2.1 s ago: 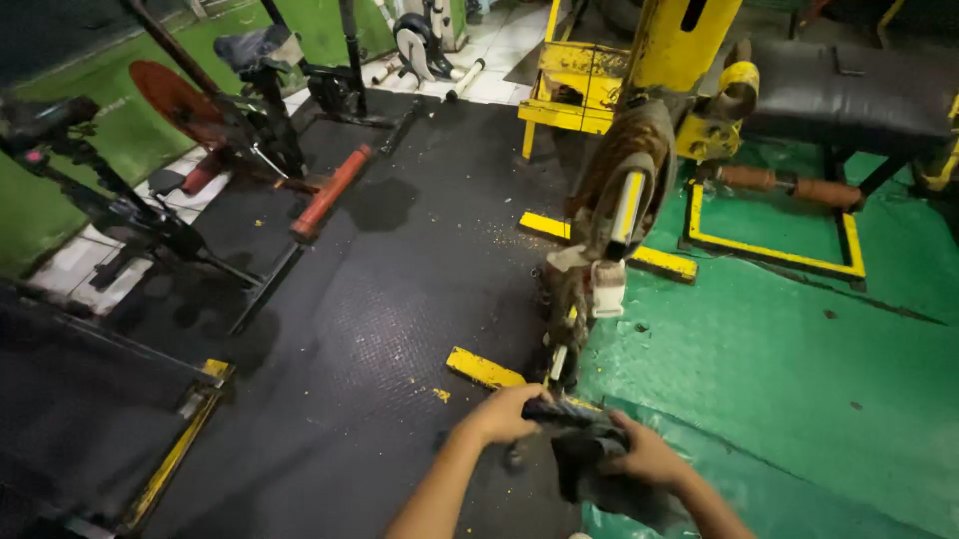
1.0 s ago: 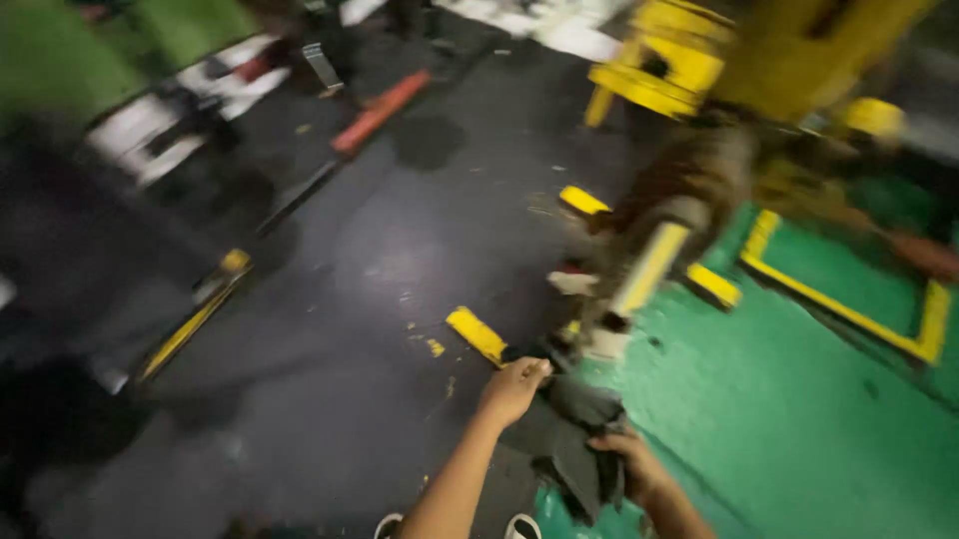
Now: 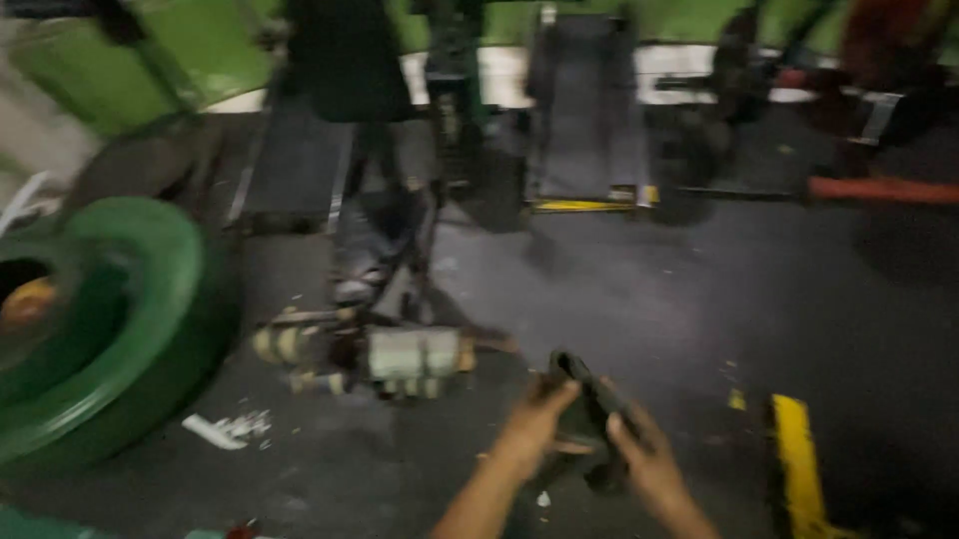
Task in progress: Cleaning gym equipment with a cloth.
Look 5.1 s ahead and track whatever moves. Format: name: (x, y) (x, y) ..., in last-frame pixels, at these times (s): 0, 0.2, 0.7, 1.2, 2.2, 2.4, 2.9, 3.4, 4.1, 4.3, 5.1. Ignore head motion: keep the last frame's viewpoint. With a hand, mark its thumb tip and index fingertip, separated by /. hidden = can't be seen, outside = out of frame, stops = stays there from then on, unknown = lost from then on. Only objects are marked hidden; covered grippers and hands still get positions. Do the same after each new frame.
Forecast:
grey cleaning cloth: (587, 422) (564, 411) (525, 408) (556, 390) (601, 406) (573, 440) (636, 538) (514, 527) outside outside outside
looped metal hook handle: (363, 284) (363, 284) (363, 284) (363, 284) (426, 229) (410, 252) (287, 270) (300, 304) (362, 415) (385, 387) (681, 449)
left hand: (572, 379)/(570, 380) (553, 380)/(553, 387) (510, 386)/(515, 396) (458, 362)/(452, 364) (533, 361)/(537, 357) (543, 415)/(532, 404) (553, 430)/(546, 421) (587, 435)/(568, 442) (617, 459)/(608, 493) (627, 443)/(622, 484) (700, 493)/(703, 498)
right hand: (609, 416)/(608, 387) (573, 408)/(581, 386) (563, 352)/(565, 327) (574, 359)/(557, 379) (591, 429)/(628, 387) (556, 463)/(607, 432) outside outside/(548, 537) outside outside outside

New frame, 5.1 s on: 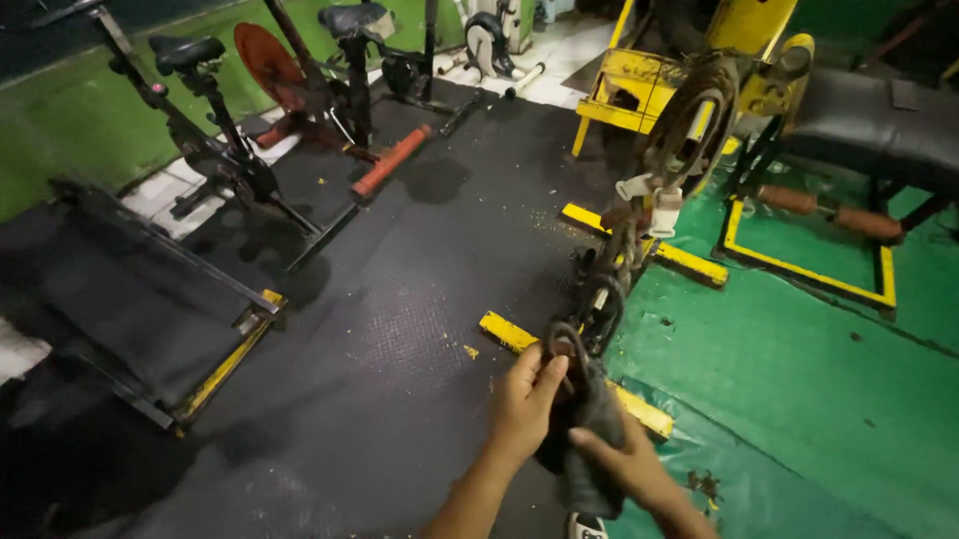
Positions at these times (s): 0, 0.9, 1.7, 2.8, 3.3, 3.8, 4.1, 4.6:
grey cleaning cloth: (587, 442) (602, 385) (557, 319) (565, 314) (559, 325) (564, 322) (568, 338) (584, 346)
looped metal hook handle: (572, 367) (552, 325) (525, 244) (559, 238) (564, 241) (582, 210) (574, 207) (513, 213)
left hand: (562, 362)/(565, 362) (531, 292)/(539, 277) (536, 268)/(514, 221) (558, 263)/(567, 233) (562, 264)/(572, 232) (568, 244)/(577, 198) (562, 241)/(569, 200) (517, 218)/(513, 191)
right hand: (582, 430)/(590, 388) (596, 377)/(590, 360) (537, 319)/(557, 291) (556, 324)/(576, 308) (556, 325)/(569, 314) (549, 311)/(572, 294) (557, 324)/(583, 309) (587, 351)/(605, 331)

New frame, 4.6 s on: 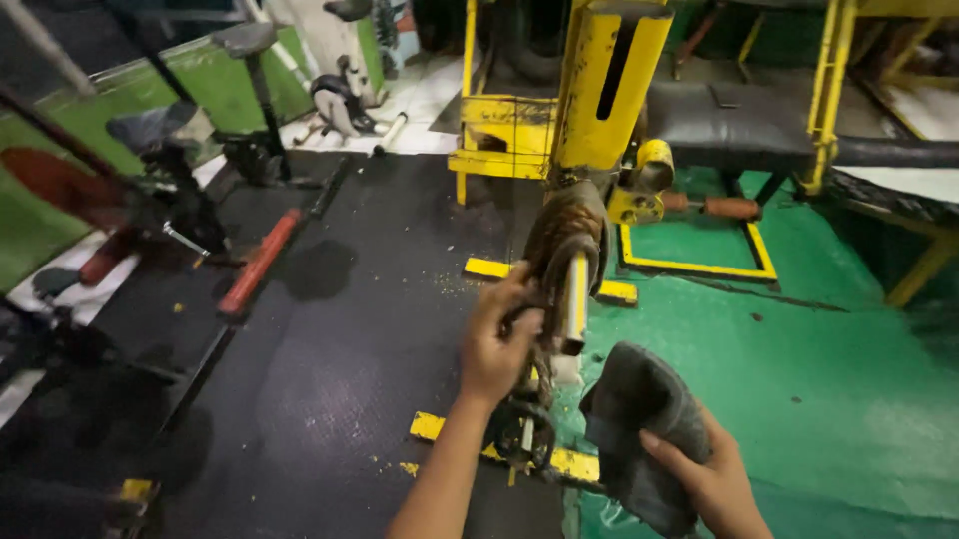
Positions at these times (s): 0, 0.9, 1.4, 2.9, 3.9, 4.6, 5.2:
grey cleaning cloth: (641, 434) (472, 368) (422, 354) (437, 337) (466, 407) (643, 387) (575, 334)
looped metal hook handle: (532, 307) hidden hidden hidden hidden (597, 204) (597, 204)
dark metal pulldown bar with bent ends: hidden outside outside (294, 432) outside outside (577, 392)
left hand: (538, 313)/(527, 282) (422, 405)/(403, 398) (369, 396)/(362, 401) (363, 447)/(338, 454) outside outside (563, 437)/(579, 445)
right hand: (651, 445)/(658, 407) (477, 326)/(466, 335) (410, 346)/(407, 366) (448, 321)/(446, 340) (478, 399)/(472, 367) (683, 346)/(666, 329) (576, 342)/(581, 333)

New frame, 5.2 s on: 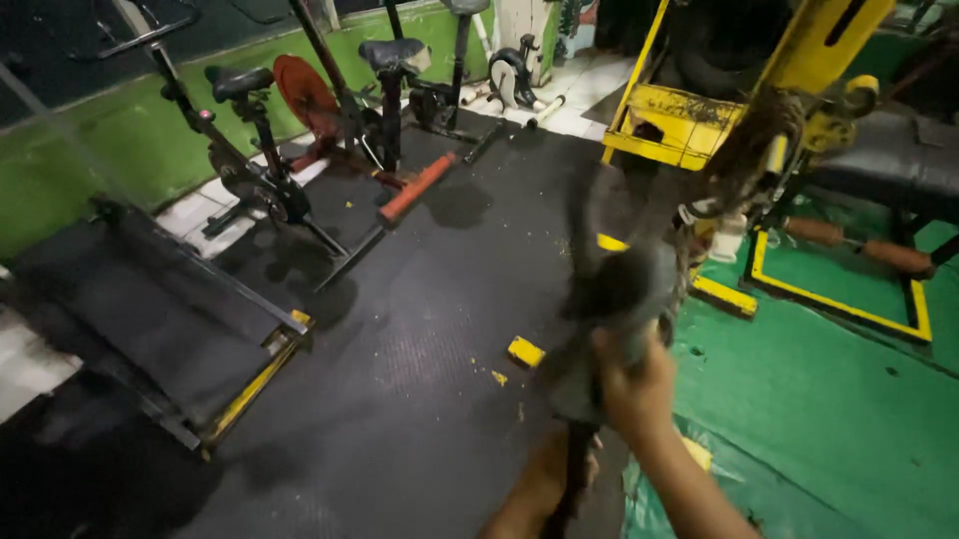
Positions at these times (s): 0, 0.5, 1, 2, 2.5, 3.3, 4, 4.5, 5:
grey cleaning cloth: (611, 329) (601, 410) (556, 367) (547, 435) (596, 315) (702, 320) (734, 370) (646, 437) (711, 401)
dark metal pulldown bar with bent ends: (587, 359) (540, 313) (504, 300) (419, 263) (550, 314) (582, 364) (603, 336) (656, 274) (745, 260)
left hand: (579, 441)/(594, 456) (537, 358)/(547, 357) (519, 326)/(529, 320) (382, 256)/(408, 234) (561, 336)/(554, 296) (570, 387)/(590, 386) (604, 381)/(612, 375) (659, 345)/(659, 334) (703, 327)/(705, 331)
right hand: (609, 336)/(618, 331) (639, 422)/(630, 407) (549, 393)/(560, 326) (556, 444)/(559, 422) (588, 328)/(612, 300) (716, 309)/(681, 301) (720, 367)/(732, 349) (602, 457)/(613, 441) (683, 420)/(674, 406)

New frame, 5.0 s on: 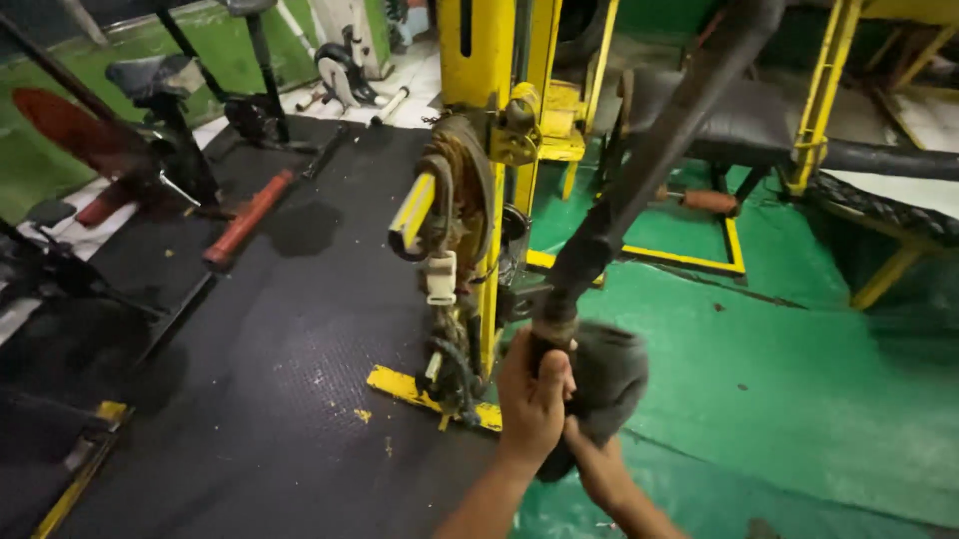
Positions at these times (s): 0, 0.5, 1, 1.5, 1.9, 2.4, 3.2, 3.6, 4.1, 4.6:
grey cleaning cloth: (596, 389) (576, 255) (467, 170) (479, 16) (466, 27) (363, 52) (343, 65) (341, 48) (412, 59) (360, 103)
dark metal pulldown bar with bent ends: (557, 317) (510, 271) (376, 172) (357, 52) outside outside outside outside outside (227, 66)
left hand: (558, 353)/(564, 347) (512, 301)/(498, 291) (376, 204)/(373, 207) (368, 106)/(332, 106) (362, 36)/(327, 45) (327, 55)/(296, 22) (291, 71)/(270, 38) (296, 70)/(274, 38) (285, 59)/(248, 24) (300, 114)/(270, 87)
right hand: (575, 420)/(565, 403) (567, 254)/(569, 239) (473, 162)/(459, 160) outside (451, 51)/(458, 26) (388, 63)/(355, 28) (380, 89)/(336, 38) (365, 76)/(342, 23) (408, 73)/(408, 61) (387, 130)/(353, 87)

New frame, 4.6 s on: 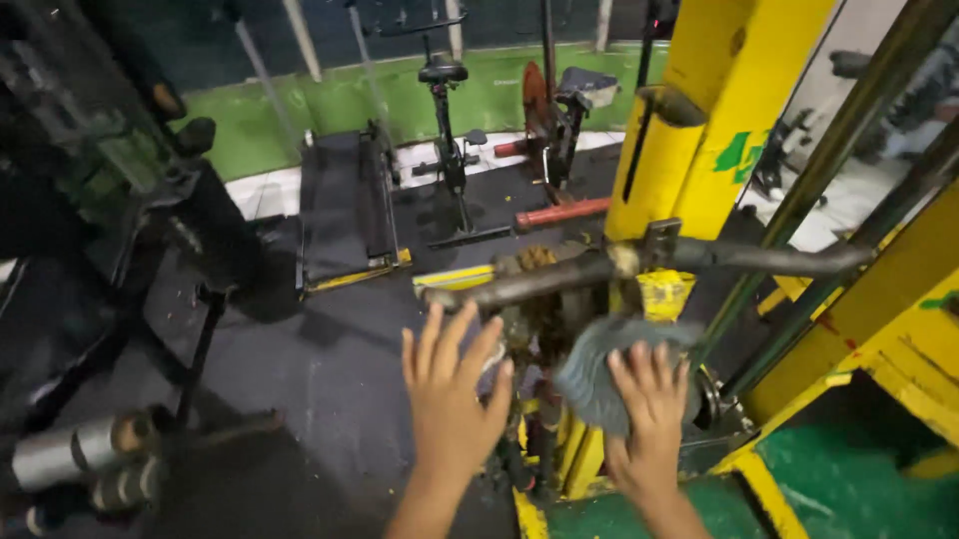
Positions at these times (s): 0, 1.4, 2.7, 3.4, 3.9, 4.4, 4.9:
grey cleaning cloth: (614, 371) (397, 174) (411, 17) (453, 25) (413, 48) (438, 98) (447, 151)
left hand: (506, 365)/(497, 322) (386, 292)/(366, 250) (397, 277)/(381, 215) (367, 42)/(369, 6) (371, 111)/outside (406, 177)/(379, 60) (425, 221)/(407, 121)
right hand: (625, 420)/(615, 358) (425, 238)/(374, 157) (425, 149)/(386, 3) (487, 135)/(450, 23) (497, 126)/(436, 20) (499, 183)/(442, 83) (489, 233)/(461, 127)

